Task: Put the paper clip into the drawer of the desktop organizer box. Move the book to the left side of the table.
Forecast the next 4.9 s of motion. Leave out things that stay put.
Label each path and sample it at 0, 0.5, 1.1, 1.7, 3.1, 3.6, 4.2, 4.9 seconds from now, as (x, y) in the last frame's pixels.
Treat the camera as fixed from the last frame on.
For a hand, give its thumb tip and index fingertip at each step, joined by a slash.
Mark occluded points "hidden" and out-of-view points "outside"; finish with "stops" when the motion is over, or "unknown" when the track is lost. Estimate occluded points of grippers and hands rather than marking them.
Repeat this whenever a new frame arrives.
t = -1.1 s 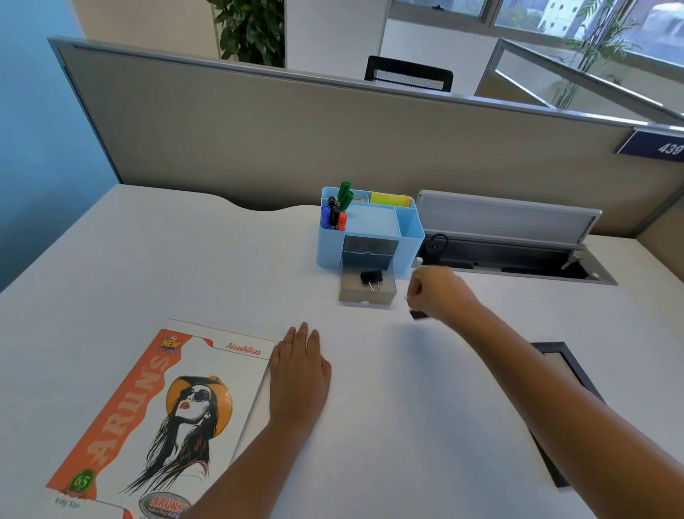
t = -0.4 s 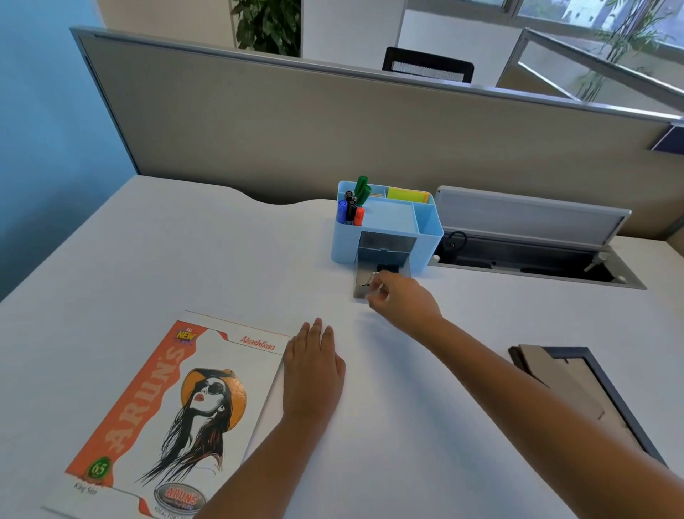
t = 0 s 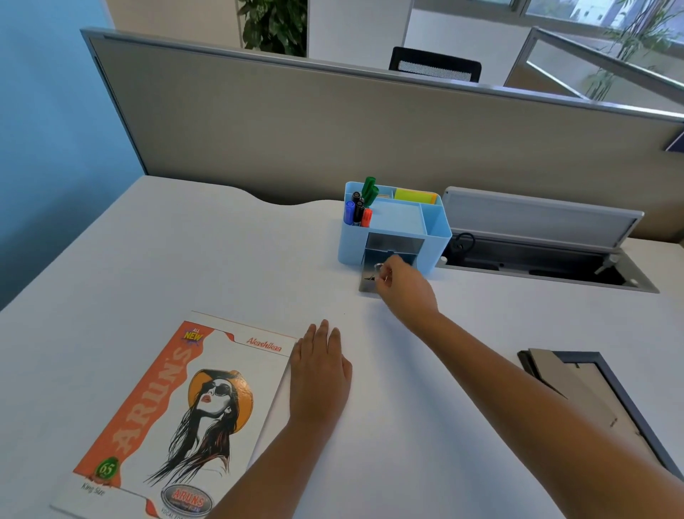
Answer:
small translucent gray organizer drawer: (377, 280) (377, 280) (382, 275) (388, 258) stops
orange and white Aruns notebook: (182, 421) (182, 421) (182, 421) (182, 421) (287, 370) (296, 314) (223, 266) (184, 235)
left hand: (337, 368)/(331, 340) (339, 367)/(331, 340) (339, 367)/(332, 340) (339, 361)/(341, 342) (209, 304)/(205, 311) (245, 376)/(228, 336) (221, 323)/(210, 311) (170, 279)/(158, 260)
right hand: (377, 274)/(383, 270) (389, 253)/(390, 252) (388, 264)/(386, 264) (372, 277)/(380, 257) (329, 378)/(342, 357) (328, 372)/(328, 355) (270, 338)/(285, 314) (279, 340)/(286, 324)

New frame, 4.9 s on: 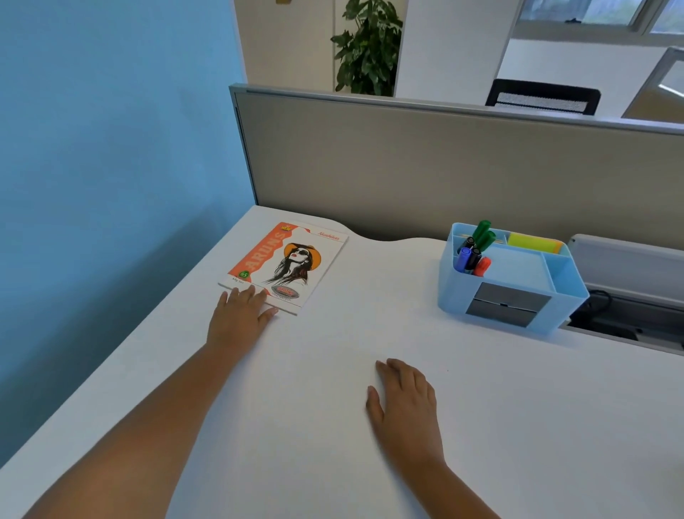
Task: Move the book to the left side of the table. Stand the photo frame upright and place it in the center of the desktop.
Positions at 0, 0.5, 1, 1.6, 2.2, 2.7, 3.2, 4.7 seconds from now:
left hand: (273, 308)/(263, 287) (279, 326)/(264, 301) (335, 425)/(330, 411) outside/(510, 467) outside outside outside outside
right hand: (376, 390)/(381, 371) (381, 390)/(376, 375) (400, 450)/(390, 421) outside/(532, 507) outside outside outside outside

